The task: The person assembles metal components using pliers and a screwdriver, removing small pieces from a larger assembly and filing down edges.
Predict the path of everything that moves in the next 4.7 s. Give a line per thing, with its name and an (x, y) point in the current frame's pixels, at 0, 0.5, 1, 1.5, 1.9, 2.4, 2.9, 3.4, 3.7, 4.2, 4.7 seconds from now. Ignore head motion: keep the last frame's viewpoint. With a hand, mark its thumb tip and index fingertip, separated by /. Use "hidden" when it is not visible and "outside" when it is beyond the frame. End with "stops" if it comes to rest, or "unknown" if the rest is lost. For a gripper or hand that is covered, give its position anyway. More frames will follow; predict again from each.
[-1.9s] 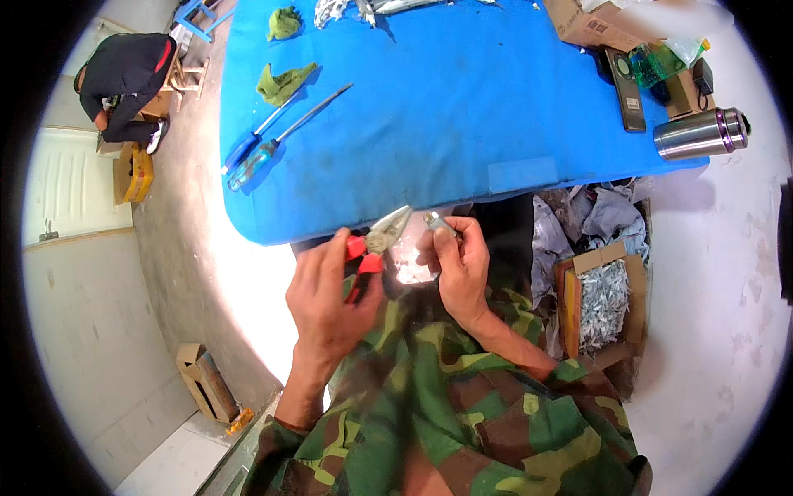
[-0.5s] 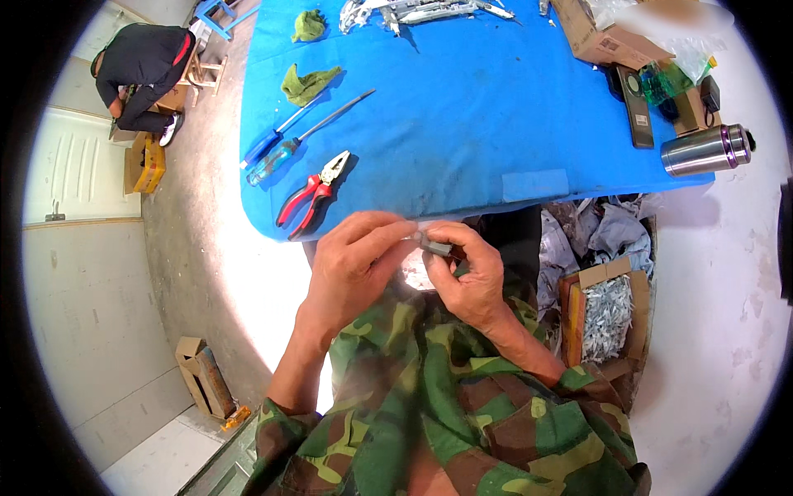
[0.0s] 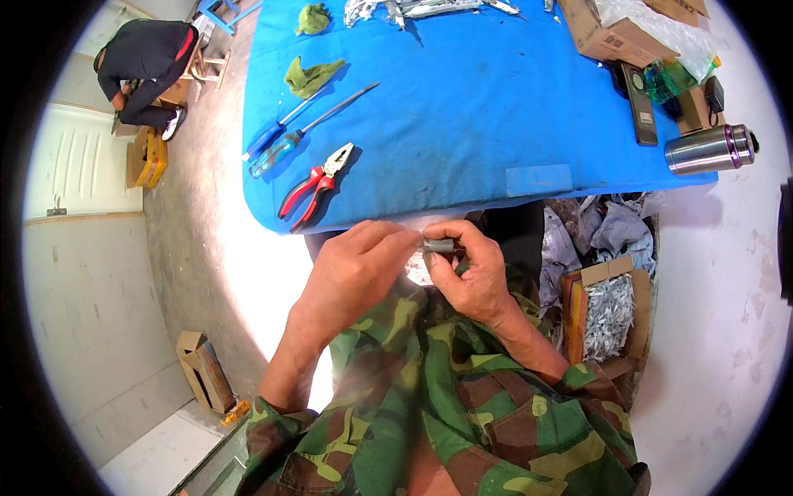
teal-handled screwdriver: (302, 131) (302, 131) (302, 131) (302, 131) (302, 131) (302, 131) (297, 148) (362, 277) (375, 280) (377, 277) (378, 274)
small silver cylindrical motor: (437, 246) (431, 254) (432, 244) (426, 245) (422, 248) (449, 214) (454, 221) (462, 214) stops
left hand: (404, 251)/(411, 237) (395, 260)/(398, 251) (404, 259)/(403, 240) (402, 250)/(403, 244) (402, 250)/(402, 245) (283, 183)/(268, 167) (280, 185)/(270, 170) (329, 313)/(329, 278) (339, 315)/(345, 281) (339, 311)/(345, 279) (342, 306)/(346, 275)
right hand: (429, 257)/(430, 234) (426, 266)/(424, 244) (428, 250)/(423, 239) (420, 253)/(421, 241) (415, 254)/(417, 244) (455, 219)/(444, 212) (458, 226)/(448, 219) (463, 223)/(456, 216) (459, 226)/(458, 218) stops

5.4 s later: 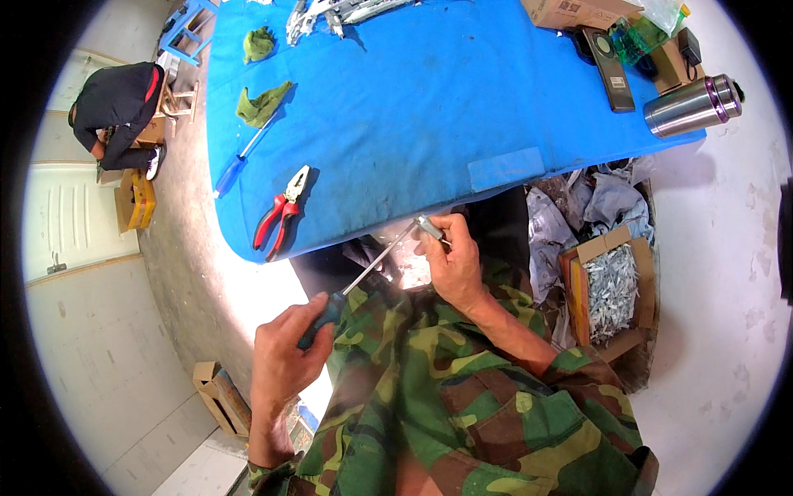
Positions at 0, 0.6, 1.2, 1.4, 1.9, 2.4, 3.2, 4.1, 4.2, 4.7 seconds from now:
teal-handled screwdriver: (342, 295) (334, 312) (309, 259) (319, 253) (326, 249) (340, 251) (328, 239) (280, 166) (267, 171) (274, 164)
small silver cylindrical motor: (430, 228) (457, 216) (465, 211) (471, 215) (467, 217) (464, 226) (545, 215) (560, 233) (564, 221) (450, 146)
left hand: (329, 328)/(327, 299) (318, 343)/(309, 315) (304, 291)/(286, 268) (311, 285)/(292, 261) (316, 280)/(299, 255) (330, 282)/(315, 258) (312, 265)/(298, 242) (275, 202)/(262, 182) (266, 200)/(254, 180) (256, 263)/(241, 253)
right hand: (418, 241)/(423, 229) (452, 223)/(456, 213) (457, 221)/(463, 205) (460, 220)/(467, 208) (449, 229)/(458, 199) (445, 235)/(450, 214) (556, 200)/(552, 200) (574, 225)/(569, 218) (575, 215)/(571, 204) (442, 154)/(444, 134)

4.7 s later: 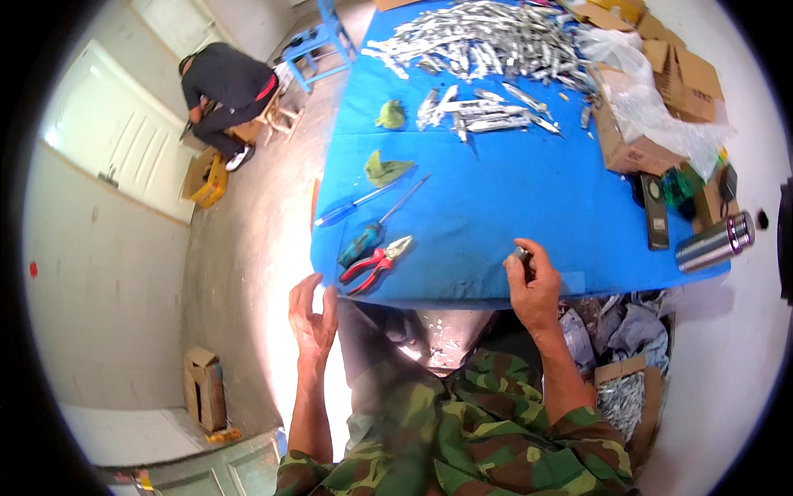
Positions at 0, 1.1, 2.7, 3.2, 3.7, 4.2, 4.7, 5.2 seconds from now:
small silver cylindrical motor: (520, 255) (337, 379) hidden hidden hidden hidden hidden hidden
long gray plastic and metal motor assembly: hidden hidden hidden hidden (459, 119) (459, 119) (460, 120) (471, 130)
left hand: (331, 292)/(320, 278) (362, 347)/(356, 342) outside unknown
right hand: (513, 260)/(518, 245) (347, 380)/(335, 368) (357, 272)/(360, 261) (357, 276)/(359, 261) (371, 266)/(371, 251) (467, 146)/(481, 140) (477, 142)/(477, 146) (498, 157)/(487, 166)

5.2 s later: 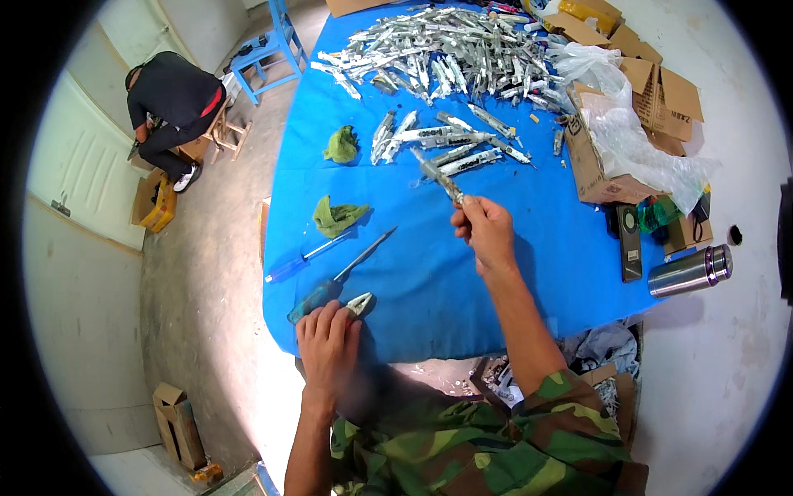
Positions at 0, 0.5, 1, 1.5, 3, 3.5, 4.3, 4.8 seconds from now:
long gray plastic and metal motor assembly: (437, 177) (351, 361) (315, 423) (307, 433) (309, 436) (308, 436) (304, 432) (309, 438)
left hand: (353, 325)/(347, 312) (330, 346)/(334, 334) (296, 388)/(308, 383) (292, 396)/(308, 388) (285, 395)/(325, 403) (285, 400)/(321, 407) (296, 396)/(321, 409) (287, 403)/(327, 406)
right hand: (464, 198)/(452, 206) (411, 352)/(402, 357) (369, 407)/(360, 395) (352, 430)/(342, 410) (351, 445)/(330, 425) (346, 443)/(327, 429) (349, 433)/(335, 420) (347, 430)/(343, 429)

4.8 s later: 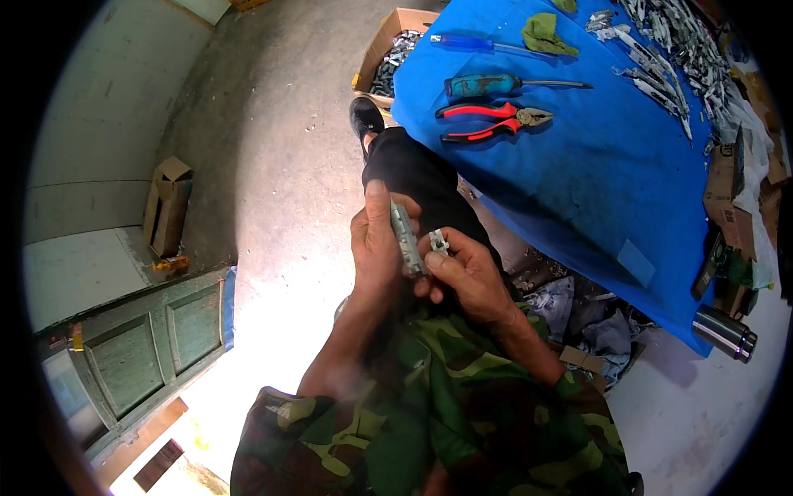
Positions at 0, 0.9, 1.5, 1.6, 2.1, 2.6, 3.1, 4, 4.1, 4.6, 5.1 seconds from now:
long gray plastic and metal motor assembly: (405, 238) (417, 234) (433, 239) (423, 236) (438, 239) (436, 237) (461, 217) (452, 221) (456, 217) (460, 221) (466, 211)
small whitish plastic frame fragment: (439, 242) (441, 241) (446, 239) (446, 239) (448, 241) (450, 238) (455, 259) (452, 258) (455, 258) (454, 259) (471, 265)
left hand: (369, 183)/(411, 215) (395, 195)/(421, 210) (418, 213)/(428, 214) (406, 205)/(423, 213) (429, 218)/(429, 215) (427, 218)/(428, 207) (436, 246)/(433, 235) (426, 241)/(425, 234) (427, 241)/(426, 236) (419, 242)/(420, 241) (455, 268)/(458, 257)
right hand: (429, 256)/(417, 254) (425, 258)/(421, 252) (437, 253)/(421, 247) (438, 252)/(418, 245) (436, 251)/(424, 241) (439, 250)/(425, 239) (461, 239)/(441, 220) (452, 240)/(433, 220) (455, 239)/(436, 219) (466, 235)/(441, 219) (472, 228)/(451, 212)

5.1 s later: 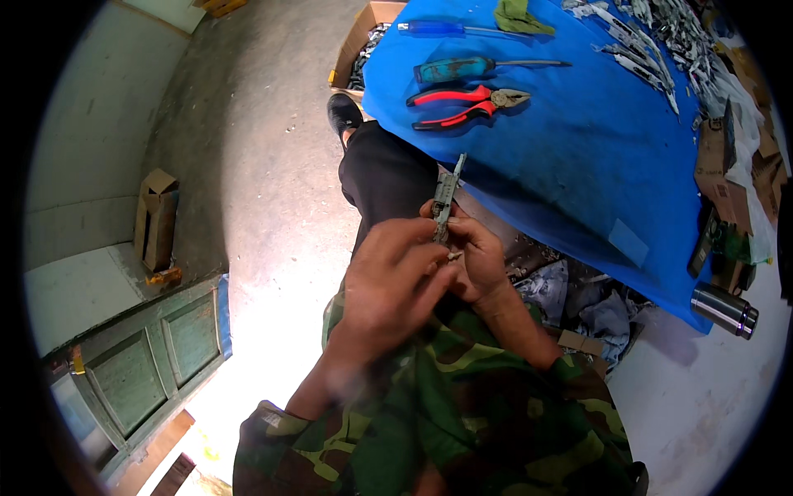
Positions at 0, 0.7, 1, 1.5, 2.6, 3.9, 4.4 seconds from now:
long gray plastic and metal motor assembly: (445, 200) (415, 230) (384, 208) (391, 196) (477, 212) (528, 181) (527, 122)
small whitish plastic frame fragment: (455, 255) (439, 246) (449, 232) (518, 248) hidden hidden hidden
left hand: (436, 259)/(438, 248) (398, 224)/(395, 201) (357, 206)/(364, 184) (353, 191)/(365, 177) (444, 192)/(453, 194) (496, 174)/(501, 156) (478, 128)/(470, 102)
right hand: (453, 217)/(430, 202) (451, 211)/(418, 222) (469, 201)/(442, 208) (528, 222)/(514, 227) (506, 268)/(501, 252) (543, 200)/(543, 177) (550, 147)/(554, 130)

